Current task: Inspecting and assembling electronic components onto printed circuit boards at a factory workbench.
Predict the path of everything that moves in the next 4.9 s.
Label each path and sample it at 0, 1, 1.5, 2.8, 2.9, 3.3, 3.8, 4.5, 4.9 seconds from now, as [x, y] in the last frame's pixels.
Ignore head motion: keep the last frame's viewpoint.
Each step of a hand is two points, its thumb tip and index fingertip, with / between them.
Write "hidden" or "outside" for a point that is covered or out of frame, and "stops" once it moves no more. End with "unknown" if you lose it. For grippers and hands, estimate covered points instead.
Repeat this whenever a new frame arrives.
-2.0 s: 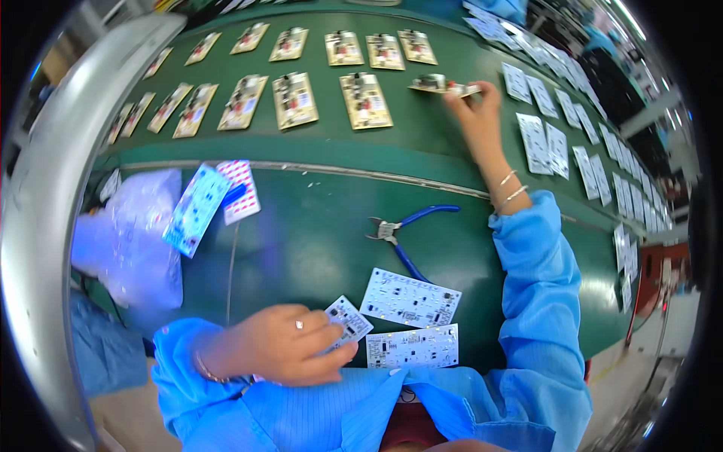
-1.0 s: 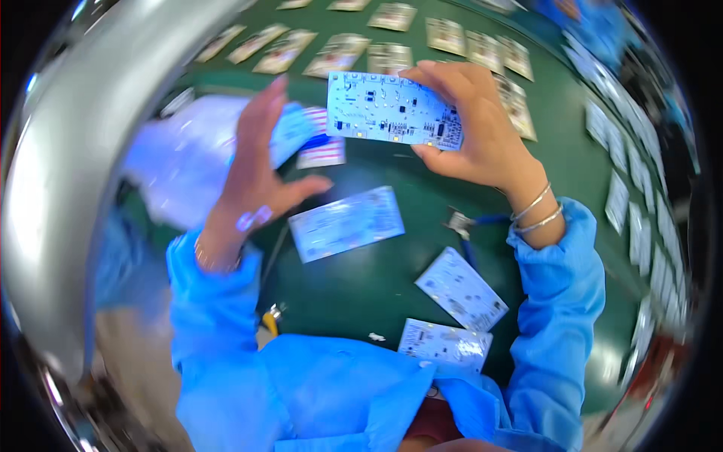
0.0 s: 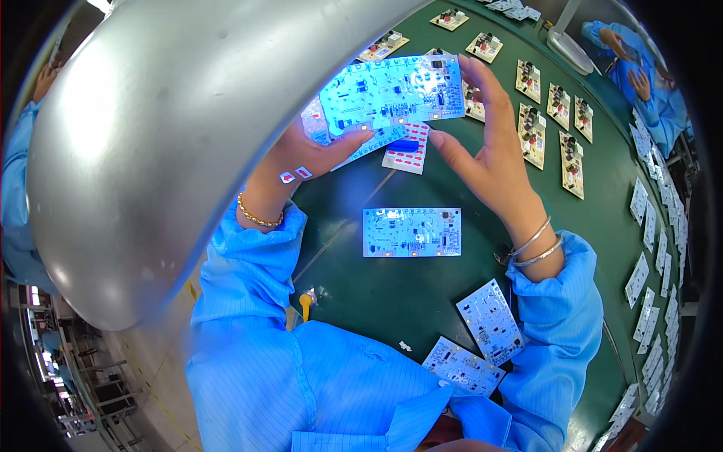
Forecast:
white circuit board with beige component side: [411, 232] [411, 232] [411, 232] [411, 232] [411, 232] [411, 232] [411, 232] [432, 129] [410, 89]
white circuit board with beige component side: [392, 93] [414, 100] [405, 96] [430, 124] [432, 124] [454, 167] [498, 233] [604, 194] [591, 196]
left hand: [361, 130]/[304, 48] [371, 138]/[323, 49] [323, 71]/[376, 110] [344, 99]/[432, 149] [346, 99]/[435, 147] [347, 102]/[425, 133] [397, 141]/[439, 186] [393, 164]/[401, 88] [383, 135]/[345, 43]
right hand: [439, 134]/[467, 62] [449, 147]/[487, 63] [471, 138]/[502, 68] [482, 135]/[492, 83] [481, 137]/[489, 85] [496, 202]/[506, 106] [500, 259]/[510, 199] [554, 187]/[586, 155] [453, 140]/[476, 69]

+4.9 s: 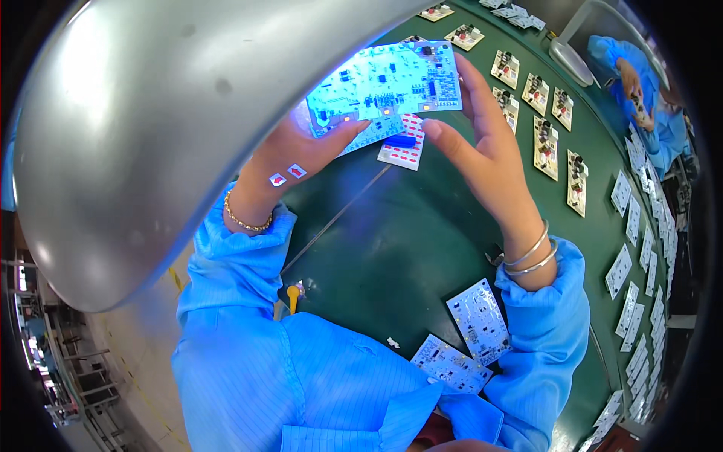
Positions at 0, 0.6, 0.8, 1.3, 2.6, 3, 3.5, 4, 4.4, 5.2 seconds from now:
white circuit board with beige component side: [384, 81] [382, 92] [385, 91] [402, 103] [382, 148] [381, 153] [411, 157] [395, 185] [531, 196] [589, 205]
left hand: [360, 129]/[321, 39] [367, 135]/[333, 51] [371, 134]/[339, 53] [335, 75]/[395, 100] [353, 96]/[401, 116] [361, 95]/[406, 109] [380, 104]/[423, 124] [397, 125]/[433, 137] [403, 183]/[431, 179] [428, 263]/[453, 252]
right hand: [428, 129]/[451, 61] [423, 148]/[452, 73] [424, 150]/[456, 73] [452, 141]/[460, 79] [417, 212]/[432, 142] [415, 233]/[462, 162] [428, 197]/[495, 106] [425, 231]/[464, 171] [571, 218]/[577, 203] [602, 276]/[624, 268]

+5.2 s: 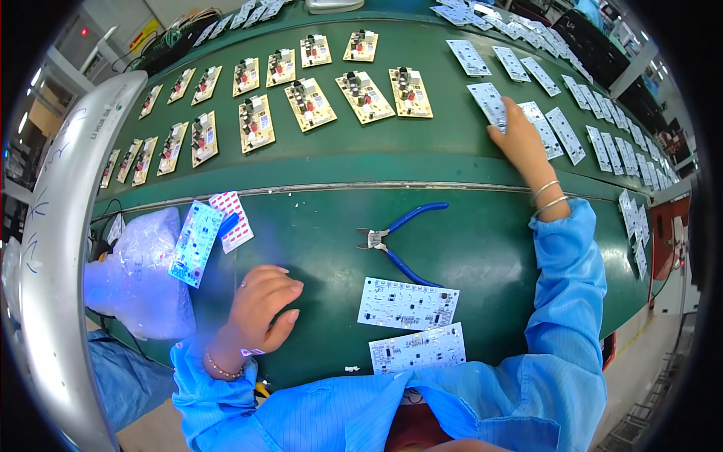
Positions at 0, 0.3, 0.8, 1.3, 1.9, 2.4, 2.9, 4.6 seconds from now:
white circuit board with beige component side: [489, 106] [337, 143] [170, 223] [170, 224] [195, 248] [174, 233] [202, 198] [234, 204]
left hand: [294, 310]/[297, 288] [240, 267]/[191, 226] [191, 252]/[115, 236] [194, 258]/[104, 258] [224, 276]/[120, 291] [176, 284]/[115, 256] [166, 227]/[212, 217] [198, 286]/[237, 254]
right hand: [489, 126]/[502, 97] [379, 159]/[354, 106] [223, 202]/[160, 177] [227, 199]/[183, 135] [248, 211]/[199, 177] [241, 219]/[195, 168] [245, 213]/[200, 160] [241, 161]/[220, 187]

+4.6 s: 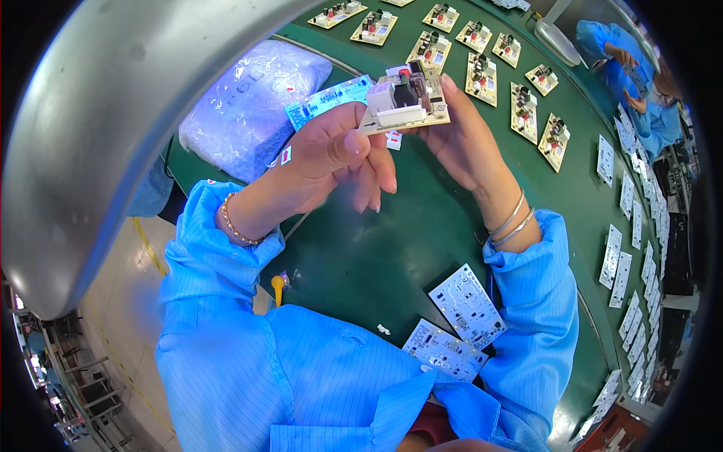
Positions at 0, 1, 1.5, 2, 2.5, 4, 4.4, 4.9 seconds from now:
white circuit board with beige component side: [403, 102] [603, 112] [602, 148] [585, 189] [574, 190] stops
white circuit board with beige component side: [610, 257] [610, 257] [610, 257] [610, 257] [612, 250] [452, 106] [416, 117] [434, 115]
white circuit board: [467, 306] [467, 306] [467, 306] [467, 306] [469, 320] [427, 235] [419, 256] [419, 256]
left hand: [353, 130]/[384, 141] [395, 192]/[409, 198] [399, 212]/[406, 210] [400, 218]/[405, 209] [431, 323]/[477, 284] [391, 227]/[426, 166] [378, 161]/[333, 22] [376, 91]/[389, 82]
right hand: [447, 77]/[401, 80] [591, 111]/[611, 121] [582, 152]/[607, 153] [569, 201]/[585, 193] [593, 259]/[612, 253] [488, 154]/[530, 82] [465, 153]/[483, 90] [503, 107]/[464, 89]

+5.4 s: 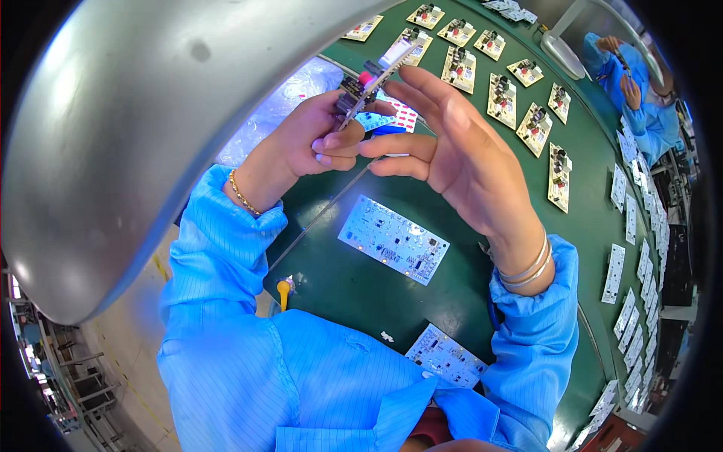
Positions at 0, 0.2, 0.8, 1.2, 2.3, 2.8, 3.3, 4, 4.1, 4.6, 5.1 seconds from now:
white circuit board with beige component side: [376, 81] [386, 91] [430, 107] [536, 96] [556, 166] stops
white circuit board with beige component side: [618, 188] [618, 188] [618, 188] [618, 188] [597, 125] [409, 101] [414, 104] [424, 116] [427, 117] [447, 124] [436, 146]
left hand: [349, 93]/[388, 110] [349, 83]/[387, 105] [342, 92]/[393, 142] [379, 172]/[378, 172] [371, 159]/[379, 138] [364, 127]/[360, 66] [381, 143]/[360, 58] [387, 153]/[364, 49] [388, 155]/[359, 49] [398, 156]/[378, 62] [364, 83]/[422, 150]
right hand: [464, 92]/[396, 70] [435, 124]/[430, 57] [500, 76]/[446, 63] [584, 124]/[570, 105] [578, 146]/[605, 143] [453, 139]/[470, 68] [456, 147]/[491, 71] [467, 158]/[506, 77] [468, 160]/[507, 78] [476, 174]/[530, 84] [480, 175]/[520, 90]

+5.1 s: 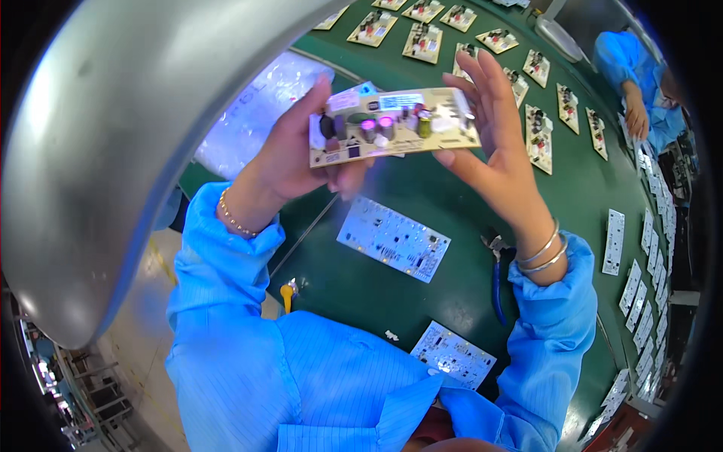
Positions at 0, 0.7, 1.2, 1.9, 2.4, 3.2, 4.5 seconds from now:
white circuit board with beige component side: [393, 124] [429, 139] [591, 174] [561, 158] stops
white circuit board with beige component side: [613, 242] [613, 242] [613, 242] [609, 217] [398, 89] [380, 65] [389, 86]
left hand: [315, 74]/[382, 131] [299, 97]/[411, 171] [354, 141]/[378, 161] [367, 187]/[380, 175] [356, 137]/[342, 41] [353, 128]/[283, 17] [306, 58]/[375, 87]
right hand: [444, 147]/[475, 52] [514, 143]/[454, 109] [591, 187]/[608, 182] [603, 234]/[632, 227] [432, 123]/[443, 20] [432, 105]/[470, 23] [423, 121]/[452, 47]

